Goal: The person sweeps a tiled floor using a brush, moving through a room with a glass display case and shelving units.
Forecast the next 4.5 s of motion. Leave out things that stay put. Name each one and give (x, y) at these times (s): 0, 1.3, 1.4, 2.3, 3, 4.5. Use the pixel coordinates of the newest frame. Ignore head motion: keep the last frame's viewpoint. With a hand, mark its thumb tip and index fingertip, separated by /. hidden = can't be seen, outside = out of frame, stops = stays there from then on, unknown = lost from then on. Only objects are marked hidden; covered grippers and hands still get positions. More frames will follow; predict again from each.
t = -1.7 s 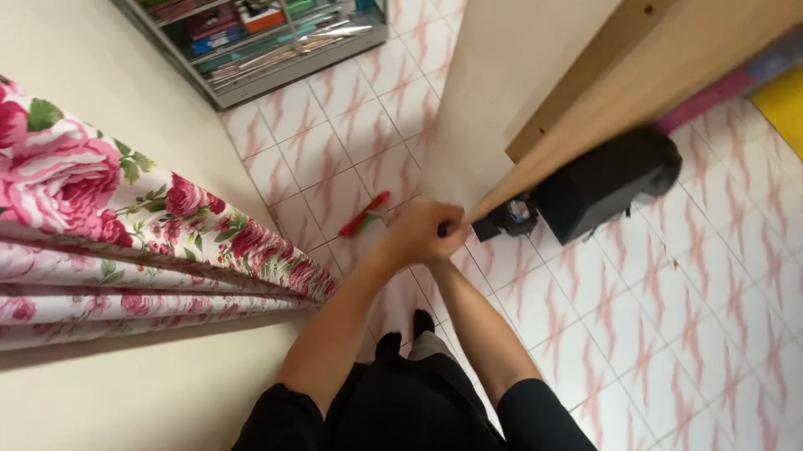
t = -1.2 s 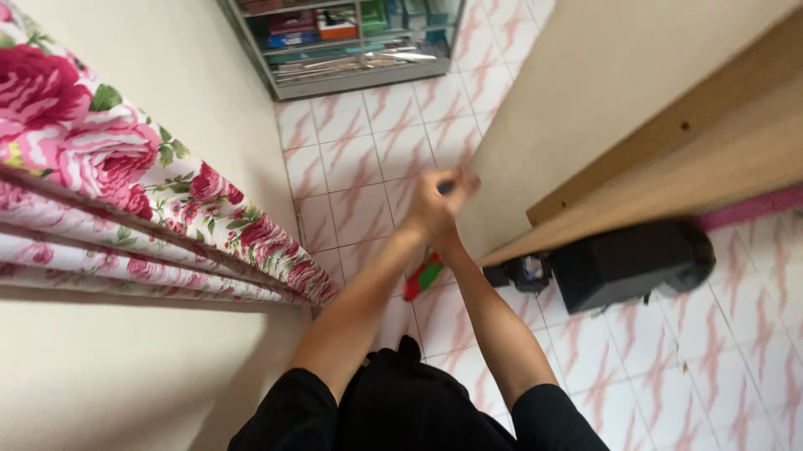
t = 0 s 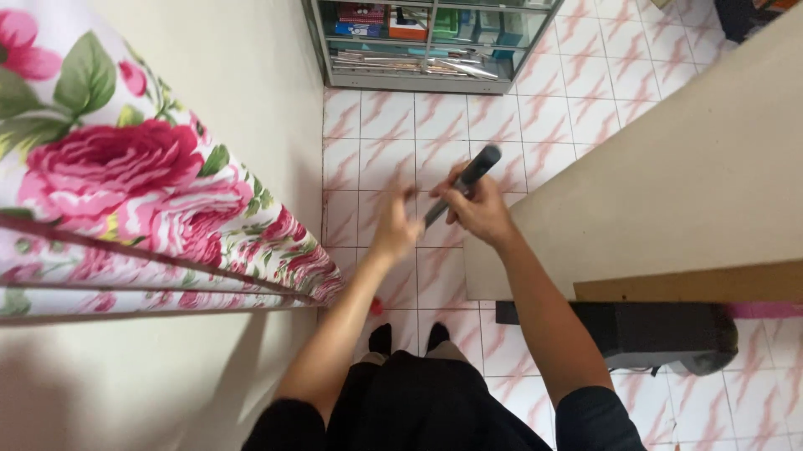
long-handled broom with red and green head: (434, 215) (420, 222) (439, 214) (413, 242) (365, 192) (361, 160)
left hand: (421, 219)/(405, 171) (452, 208)/(447, 217) (470, 203)/(469, 210) (433, 218)/(433, 229) (403, 192)/(397, 201) (410, 163)/(402, 174)
right hand: (443, 186)/(449, 180) (481, 197)/(486, 209) (496, 188)/(500, 201) (459, 194)/(472, 207) (425, 161)/(433, 173) (418, 116)/(423, 129)

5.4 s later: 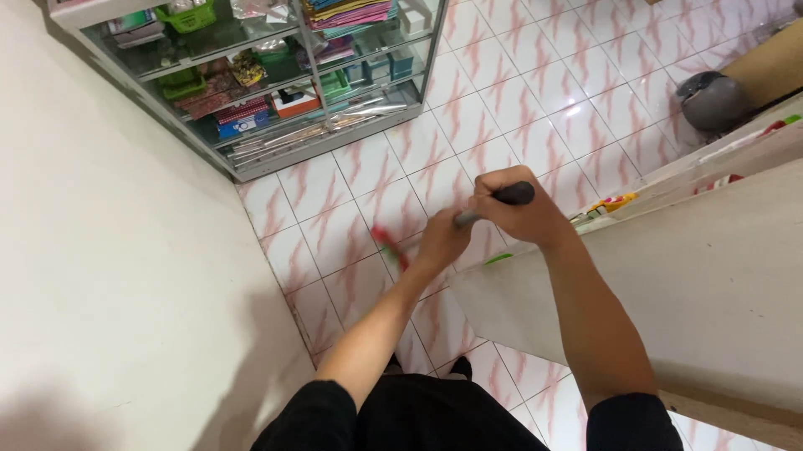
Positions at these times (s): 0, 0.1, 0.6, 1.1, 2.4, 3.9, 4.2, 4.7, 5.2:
long-handled broom with red and green head: (420, 238) (416, 263) (459, 204) (349, 254) (327, 205) (307, 161) (345, 127) (404, 99) (358, 124)
left hand: (469, 221)/(463, 221) (461, 237)/(458, 237) (477, 217)/(478, 212) (394, 235)/(390, 241) (367, 190)/(363, 201) (348, 157)/(342, 166) (383, 133)/(383, 145) (442, 126)/(434, 131) (407, 145)/(401, 150)
right hand: (472, 207)/(493, 213) (464, 222)/(477, 226) (456, 244)/(464, 242) (422, 217)/(431, 227) (377, 171)/(385, 176) (355, 134)/(361, 138) (381, 96)/(385, 105) (415, 70)/(422, 80) (430, 60)/(431, 79)

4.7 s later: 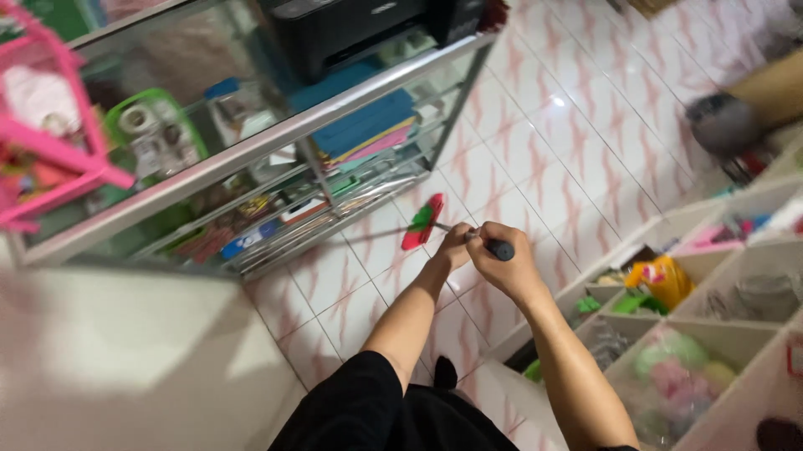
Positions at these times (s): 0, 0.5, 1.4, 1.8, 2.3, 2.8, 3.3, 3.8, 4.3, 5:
long-handled broom with red and green head: (445, 229) (399, 277) (489, 282) (502, 345) (506, 292) (461, 229) (473, 120) (466, 169) (511, 201) (499, 261)
left hand: (484, 235)/(473, 237) (449, 270)/(440, 273) (547, 303)/(551, 280) (570, 306)/(562, 307) (560, 234)/(544, 255) (493, 151)/(471, 167) (513, 121)/(497, 130) (490, 140)/(474, 151) (556, 180)/(523, 185) (500, 252)/(481, 254)
right hand: (473, 238)/(481, 250) (497, 243)/(499, 265) (534, 285)/(554, 289) (506, 308)/(518, 300) (494, 272)/(486, 284) (454, 202)/(452, 205) (477, 146)/(475, 151) (460, 174)/(458, 178) (497, 180)/(505, 180) (464, 238)/(468, 242)

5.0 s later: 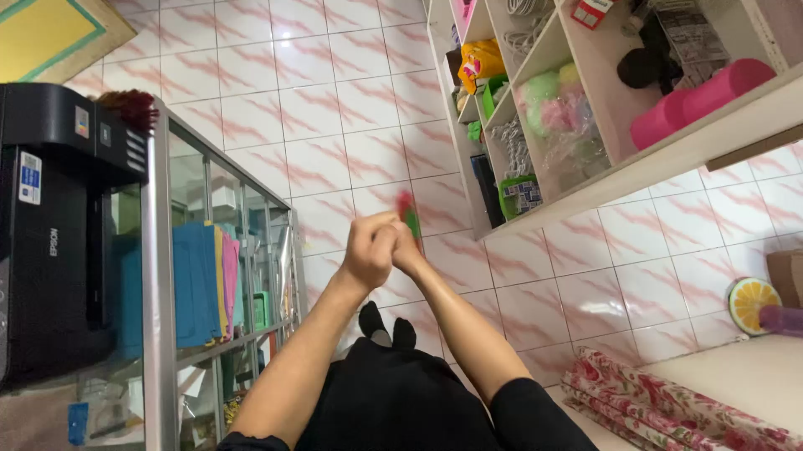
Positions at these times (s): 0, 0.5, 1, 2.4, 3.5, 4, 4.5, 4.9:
long-handled broom with red and green head: (405, 223) (374, 193) (338, 213) (274, 176) (369, 168) (304, 149) (393, 156) (345, 179)
left hand: (391, 228)/(385, 244) (308, 150)/(325, 164) (278, 164)/(277, 187) (288, 149)/(284, 164) (337, 137)/(336, 152) (367, 97)/(359, 114) (361, 127)/(359, 140) (321, 118)/(317, 133)
right hand: (375, 237)/(380, 236) (365, 200)/(374, 196) (311, 221)/(316, 225) (289, 205)/(296, 205) (342, 194)/(347, 195) (328, 168)/(338, 173) (379, 176)/(384, 181) (332, 191)/(330, 188)

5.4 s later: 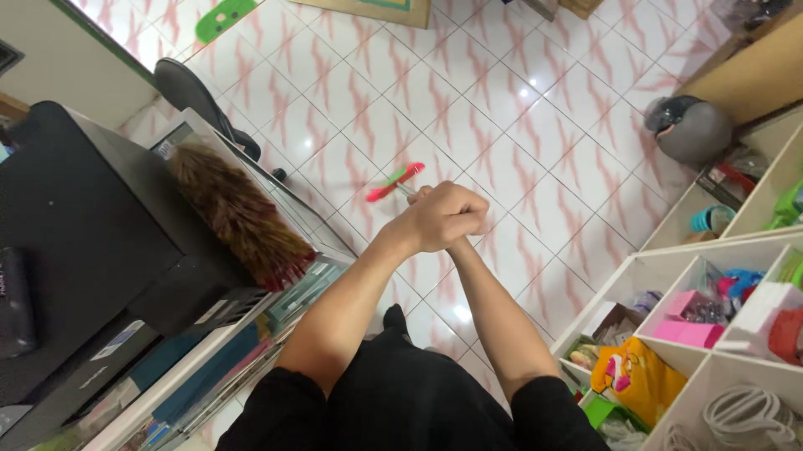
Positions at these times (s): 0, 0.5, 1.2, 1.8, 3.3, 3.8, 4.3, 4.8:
long-handled broom with red and green head: (408, 189) (383, 253) (371, 180) (456, 234) (447, 178) (462, 138) (517, 175) (452, 115)
left hand: (479, 225)/(456, 227) (372, 159)/(372, 182) (360, 150)/(360, 166) (434, 183)/(428, 200) (471, 164)/(459, 180) (499, 121)/(478, 137) (510, 148)/(504, 159) (526, 101)/(508, 113)
right hand: (425, 198)/(422, 206) (370, 222)/(370, 216) (362, 183)/(363, 186) (428, 224)/(429, 227) (425, 200)/(423, 201) (437, 171)/(441, 173) (470, 184)/(471, 178) (461, 130)/(452, 131)

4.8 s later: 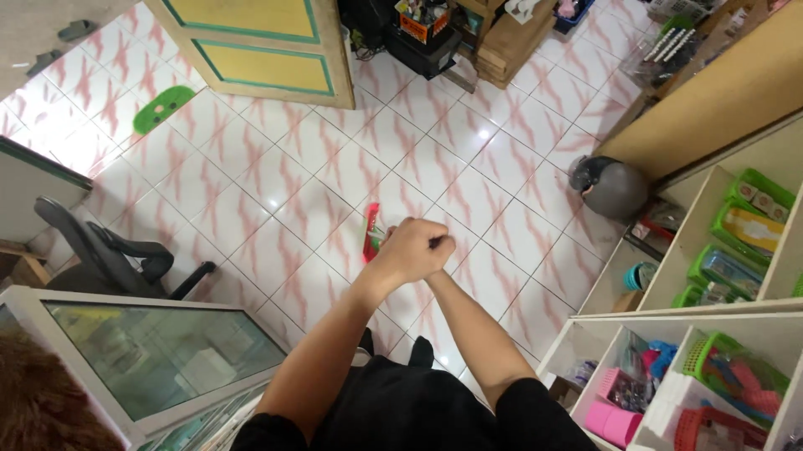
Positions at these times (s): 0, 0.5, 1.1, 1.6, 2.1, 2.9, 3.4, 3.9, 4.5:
long-handled broom with red and green head: (385, 236) (489, 272) (453, 229) (415, 217) (462, 232) (315, 154) (412, 138) (355, 97) (408, 94)
left hand: (449, 239)/(433, 249) (471, 238)/(463, 252) (500, 233)/(486, 245) (449, 171)/(436, 182) (464, 181)/(458, 197) (363, 109)/(340, 130) (381, 96)/(384, 110) (383, 56)/(383, 74) (363, 30)/(369, 51)
right hand: (403, 237)/(394, 237) (467, 271)/(472, 274) (442, 244)/(442, 235) (415, 200)/(411, 195) (435, 226)/(434, 218) (341, 152)/(334, 151) (387, 153)/(388, 153) (353, 118)/(355, 126) (382, 112)/(390, 116)

